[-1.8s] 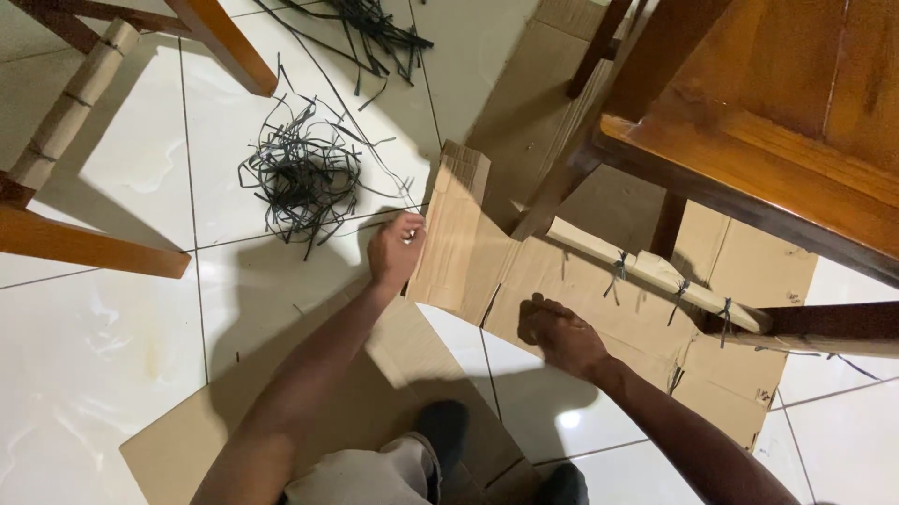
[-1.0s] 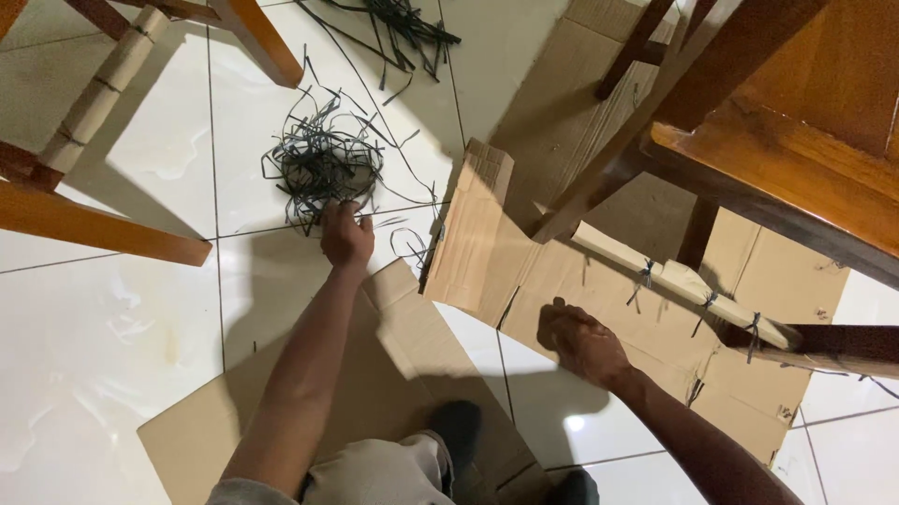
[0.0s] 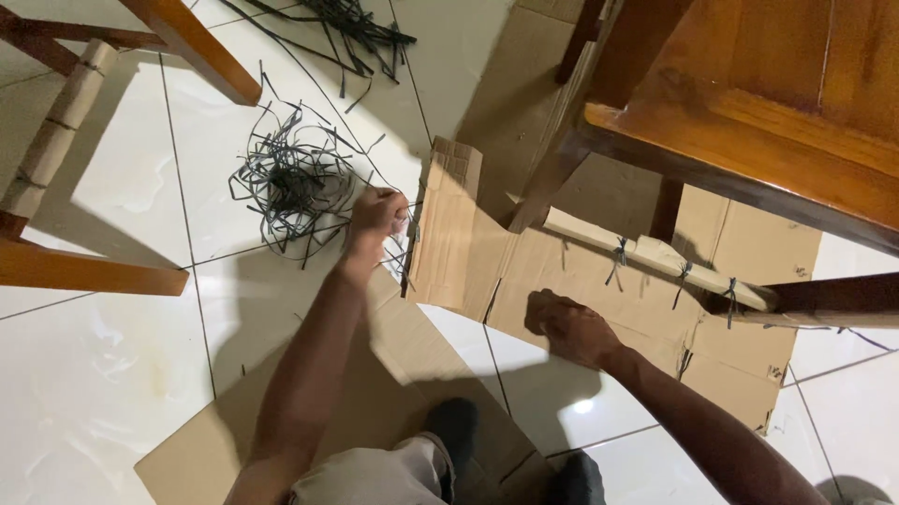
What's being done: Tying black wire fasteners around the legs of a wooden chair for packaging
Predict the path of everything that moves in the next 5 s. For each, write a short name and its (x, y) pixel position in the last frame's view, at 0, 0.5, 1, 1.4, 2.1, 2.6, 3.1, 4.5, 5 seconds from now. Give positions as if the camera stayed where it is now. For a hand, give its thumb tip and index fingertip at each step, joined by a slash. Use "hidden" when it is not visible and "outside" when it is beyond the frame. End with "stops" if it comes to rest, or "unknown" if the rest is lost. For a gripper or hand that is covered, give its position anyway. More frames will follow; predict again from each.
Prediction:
black wire tie: (398, 213) (465, 240) (565, 290) (577, 321) (581, 299) (557, 270) (555, 256) (560, 238) (566, 228)
left hand: (403, 203)/(400, 205) (465, 229)/(465, 222) (549, 285)/(548, 285) (542, 287)/(533, 287) (566, 265)/(566, 269) (553, 243)/(560, 233) (565, 234)/(551, 238) (552, 235)/(556, 211) (553, 231)/(554, 221)
right hand: (538, 326)/(542, 321) (543, 305)/(534, 302) (580, 291)/(573, 307) (619, 347)/(613, 348) (597, 329)/(591, 333) (566, 294)/(557, 293) (561, 258)/(555, 255) (560, 258)/(557, 255) (577, 229)/(577, 227)

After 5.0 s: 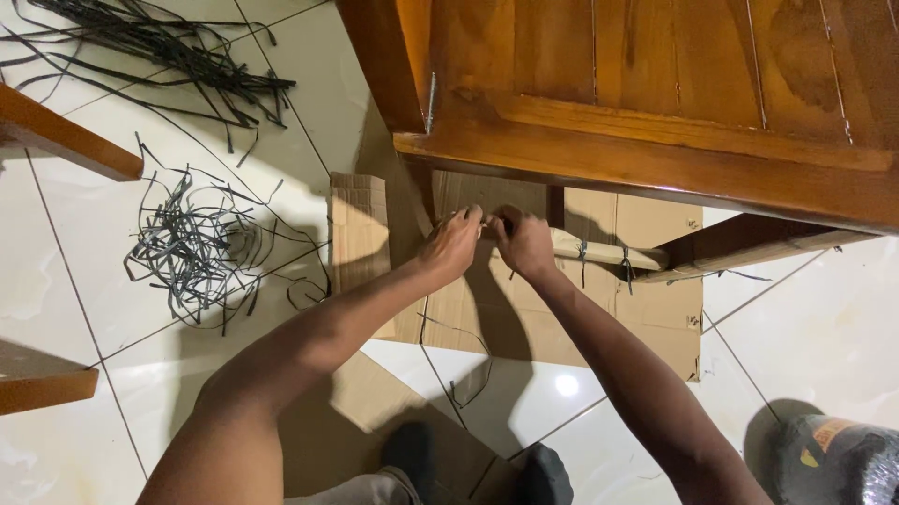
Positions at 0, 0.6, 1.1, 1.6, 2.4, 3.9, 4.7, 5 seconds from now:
black wire tie: (486, 223) (486, 226) (488, 246) (486, 249) (487, 238) stops
left hand: (475, 229)/(475, 219) (473, 235)/(476, 234) (482, 240)/(487, 218) (484, 247)/(492, 213) (488, 222)/(487, 225) (486, 225)/(491, 227) (478, 239)/(480, 238) (472, 239)/(479, 238)
right hand: (494, 223)/(496, 220) (494, 219)/(497, 212) (488, 265)/(490, 258) (482, 251)/(474, 253) (480, 268)/(482, 270) (491, 249)/(491, 248) (492, 244)/(489, 241) (489, 244)/(498, 241)

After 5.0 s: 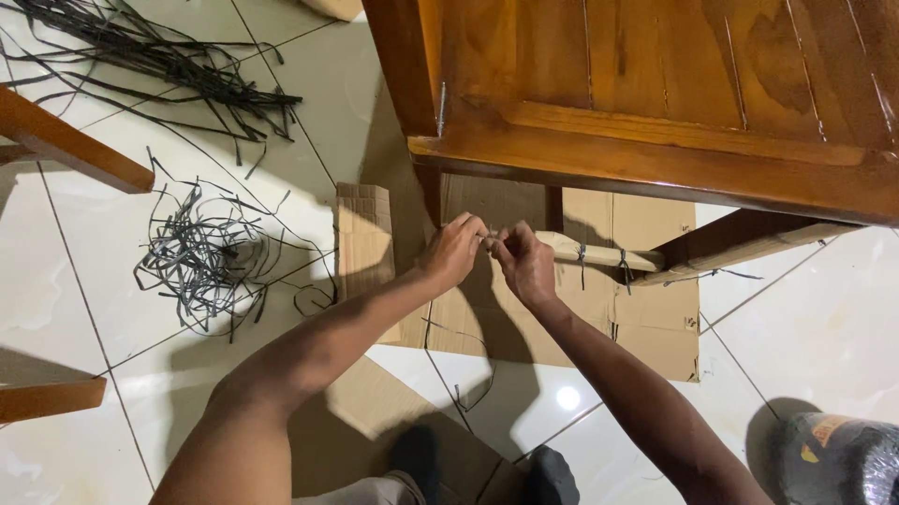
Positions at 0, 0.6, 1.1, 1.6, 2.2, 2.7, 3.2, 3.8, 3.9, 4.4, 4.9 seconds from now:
left hand: (474, 241)/(481, 239) (479, 239)/(483, 234) (488, 233)/(488, 227) (484, 206)/(481, 209) (489, 201)/(485, 203) (489, 238)/(483, 231) (471, 237)/(481, 223) (470, 233)/(474, 226) stops
right hand: (490, 244)/(498, 241) (491, 241)/(490, 249) (494, 238)/(494, 243) (492, 253)/(493, 253) (494, 252)/(494, 259) (486, 237)/(481, 237) stops

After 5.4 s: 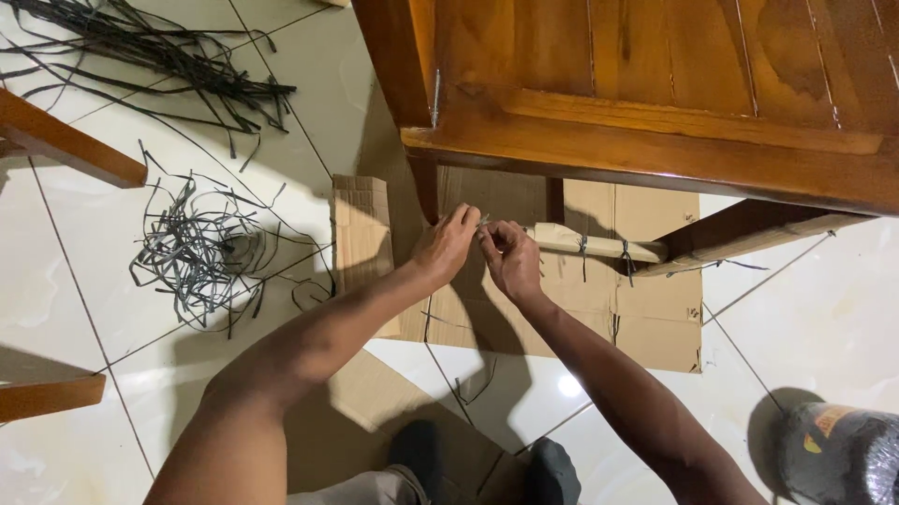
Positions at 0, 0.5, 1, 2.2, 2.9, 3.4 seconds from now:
black wire tie: (482, 226) (479, 227) (482, 227) (482, 246) (448, 238) (448, 238)
left hand: (470, 227)/(470, 227) (470, 232)/(472, 229) (469, 231)/(471, 226) (472, 233)/(479, 216) (433, 232)/(419, 239) (428, 219)/(422, 218)
right hand: (481, 233)/(484, 241) (480, 237)/(481, 241) (481, 237)/(485, 242) (487, 281)/(488, 274) (609, 254)/(609, 266) (585, 273)/(598, 265)

